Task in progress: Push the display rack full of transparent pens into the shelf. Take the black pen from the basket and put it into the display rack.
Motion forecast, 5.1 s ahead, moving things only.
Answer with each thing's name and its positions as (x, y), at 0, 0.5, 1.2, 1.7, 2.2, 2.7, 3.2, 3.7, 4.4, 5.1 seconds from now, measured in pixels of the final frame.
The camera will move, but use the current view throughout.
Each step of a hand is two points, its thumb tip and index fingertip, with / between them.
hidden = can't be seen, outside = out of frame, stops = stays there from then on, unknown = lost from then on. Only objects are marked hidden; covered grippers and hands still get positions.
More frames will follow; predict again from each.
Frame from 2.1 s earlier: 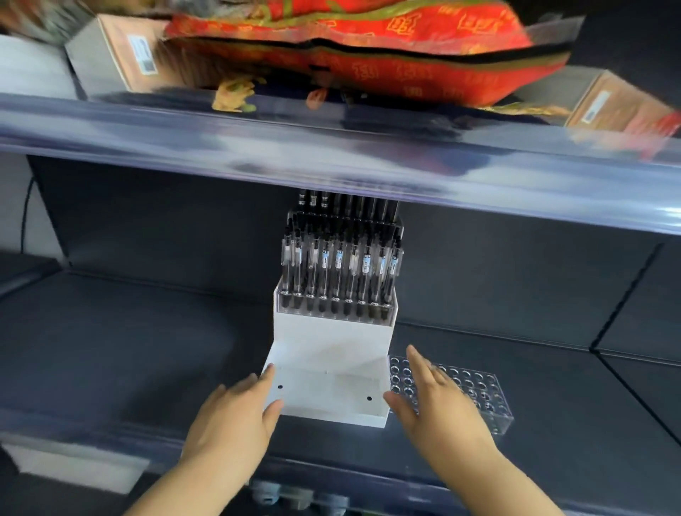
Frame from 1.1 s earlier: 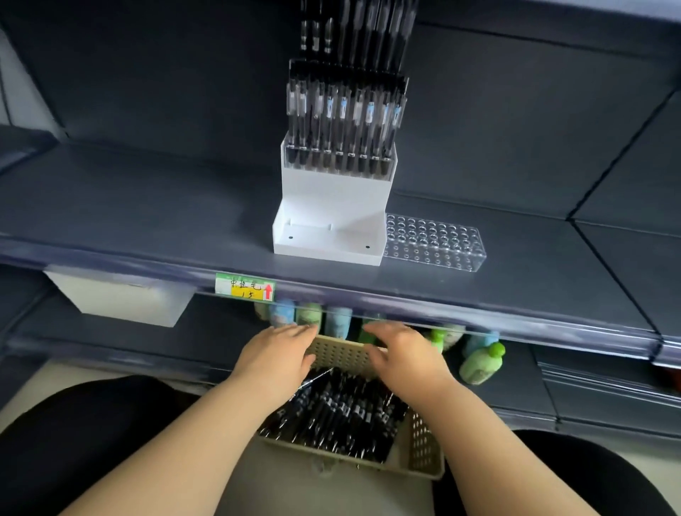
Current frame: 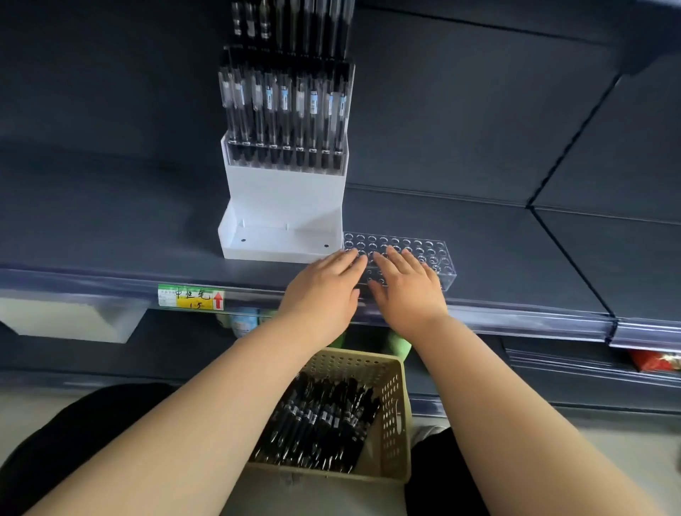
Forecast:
black retractable pen: hidden hidden hidden hidden (346, 340) (484, 191) (469, 211) (453, 228) stops
black retractable pen: hidden hidden hidden hidden (321, 350) (399, 220) (418, 213) (418, 227) (463, 218) (456, 237)
left hand: (360, 281)/(365, 240) (336, 301)/(346, 260) (293, 398)/(289, 388) (289, 397)/(288, 402) (315, 377)/(313, 361) (399, 238)/(403, 219) (421, 227)/(427, 209) (424, 239)/(427, 220) (461, 230)/(468, 214) (452, 248)/(454, 238)
right hand: (371, 275)/(376, 246) (378, 292)/(381, 257) (345, 419)/(352, 416) (328, 419)/(332, 427) (334, 364)/(336, 365) (476, 185)/(476, 198) (466, 208)/(469, 209) (450, 228)/(454, 229) (481, 221)/(474, 209) (474, 226)/(460, 221)

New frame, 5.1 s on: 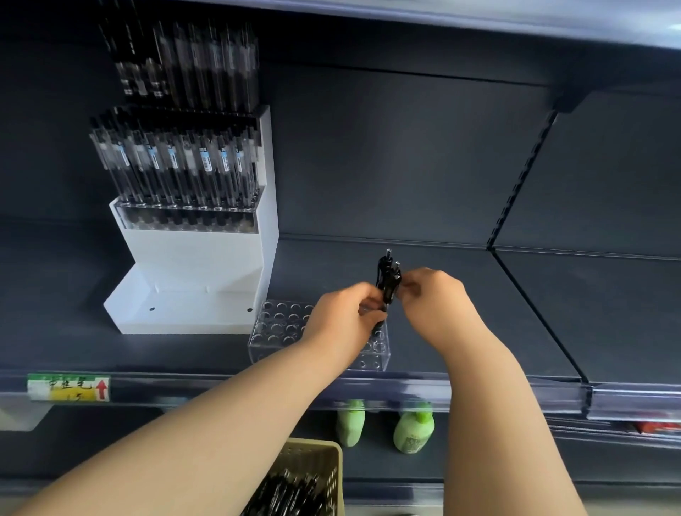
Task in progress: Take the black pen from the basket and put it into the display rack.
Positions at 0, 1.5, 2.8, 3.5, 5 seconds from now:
black retractable pen: hidden hidden hidden (261, 459) (395, 284)
black retractable pen: hidden hidden (221, 499) (203, 486) (345, 288)
left hand: (383, 310)/(385, 298) (155, 510)/(173, 502) outside (217, 502)/(209, 490) (358, 303)/(353, 289)
right hand: (405, 283)/(392, 277) (252, 488)/(258, 495) outside (238, 496)/(245, 492) (385, 273)/(398, 280)

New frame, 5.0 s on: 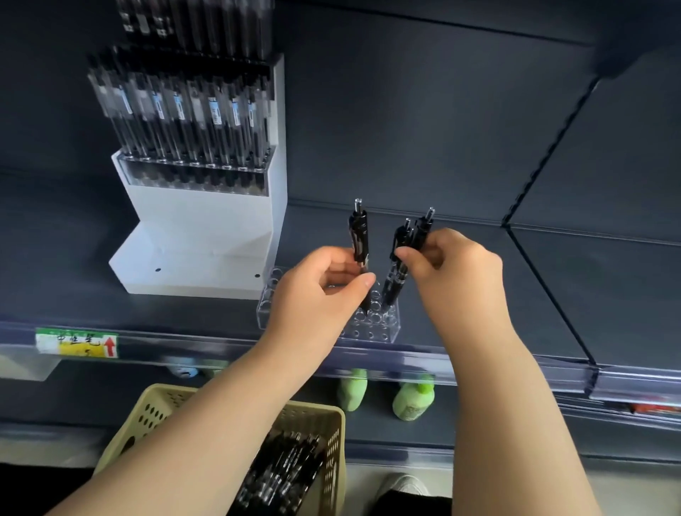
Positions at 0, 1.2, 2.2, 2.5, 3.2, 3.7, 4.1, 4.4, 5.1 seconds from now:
black retractable pen: (410, 256) (402, 280) stops
black retractable pen: (362, 256) (411, 271) (402, 296) stops
left hand: (373, 274)/(369, 259) (416, 282)/(414, 266) (401, 307)/(392, 298) (396, 310)/(392, 302) (304, 340)/(305, 302) (148, 477)/(158, 442) (183, 493)/(206, 472) (235, 476)/(229, 472) (232, 471)/(219, 488)
right hand: (402, 243)/(414, 252) (422, 276)/(418, 268) (417, 293)/(405, 283) (415, 300)/(400, 287) (377, 352)/(379, 345) (267, 486)/(275, 458) (247, 506)/(249, 487) (250, 470)/(254, 477) (232, 448)/(240, 457)

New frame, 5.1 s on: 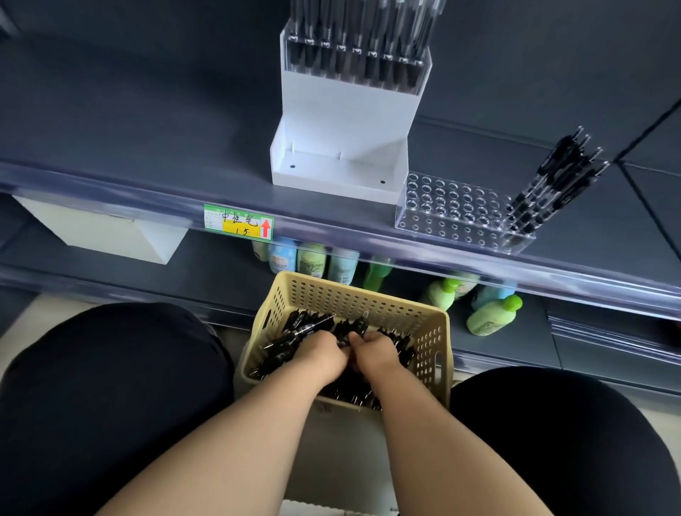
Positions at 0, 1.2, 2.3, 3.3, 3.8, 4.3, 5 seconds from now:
black retractable pen: hidden (445, 255) (557, 133) (542, 151) (535, 152) (535, 156) (542, 160)
black retractable pen: hidden (389, 250) (511, 134) (513, 134) (511, 138) (507, 140) (517, 157)
left hand: (350, 347)/(337, 359) (403, 285)/(390, 247) (518, 151)/(515, 128) (520, 149)/(523, 128) (519, 152)/(519, 132) (515, 154)/(515, 134) (522, 173)/(523, 151)
right hand: (345, 332)/(350, 340) (447, 229)/(457, 220) (584, 101)/(590, 97) (569, 119)/(563, 114) (572, 116)/(554, 107) (575, 117)/(552, 117) (588, 107)/(594, 139)

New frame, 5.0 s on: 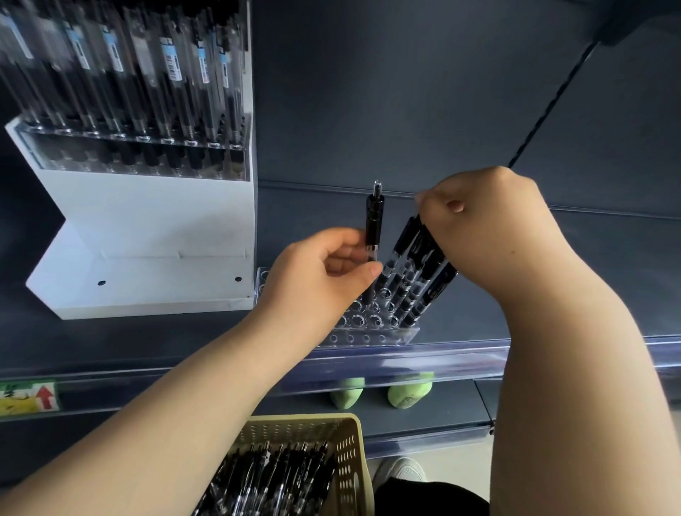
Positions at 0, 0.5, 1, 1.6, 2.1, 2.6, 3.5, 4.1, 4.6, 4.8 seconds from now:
black retractable pen: (372, 247) (388, 250) (411, 241) (397, 262) (397, 261) (394, 262) hidden hidden hidden hidden
left hand: (381, 267)/(378, 238) (393, 266)/(395, 236) (412, 256)/(421, 235) (400, 272)/(398, 262) (406, 276)/(399, 272) (405, 271)/(393, 283) (243, 383)/(242, 324) outside/(144, 503) (151, 504)/(178, 468) (151, 503)/(173, 473)
right hand: (430, 189)/(446, 224) (440, 183)/(414, 187) (471, 177)/(444, 182) (468, 183)/(443, 192) (457, 183)/(436, 193) (456, 185)/(433, 194) (281, 386)/(283, 371) outside (224, 509)/(219, 480) (225, 508)/(223, 469)

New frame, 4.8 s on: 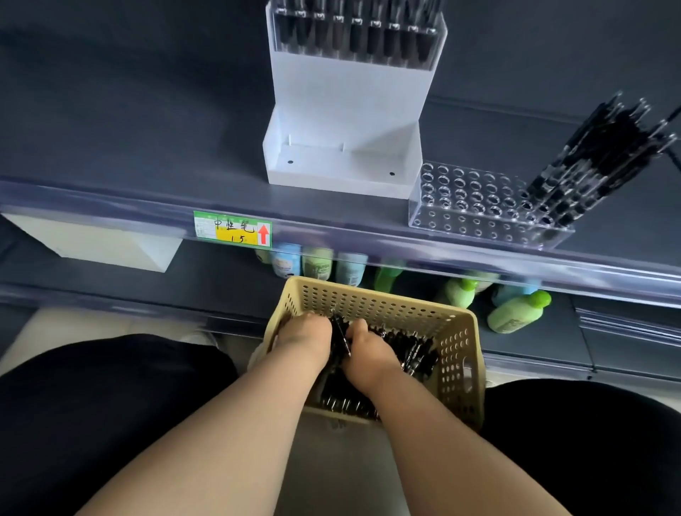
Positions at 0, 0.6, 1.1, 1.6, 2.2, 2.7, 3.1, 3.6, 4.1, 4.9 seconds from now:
black retractable pen: hidden (394, 299) outside (674, 90) (643, 129) (625, 141) (621, 147) (621, 147) (621, 147) hidden
black retractable pen: hidden (353, 296) (548, 100) (578, 103) (578, 124) (575, 130) (584, 133) (589, 139) (603, 144) (583, 172)
left hand: (307, 338)/(315, 326) (357, 318)/(354, 289) (564, 113)/(561, 78) (591, 106)/(593, 72) (595, 128)/(587, 101) (592, 135)/(586, 106) (599, 136)/(595, 110) (606, 138)/(597, 118) (615, 147)/(620, 122) (598, 179)/(582, 174)
right hand: (355, 358)/(352, 333) (381, 295)/(389, 293) outside outside (658, 103)/(672, 57) (636, 114)/(625, 99) (638, 109)/(622, 96) (635, 115)/(622, 101) (654, 91)/(635, 91) (652, 92)/(633, 90)

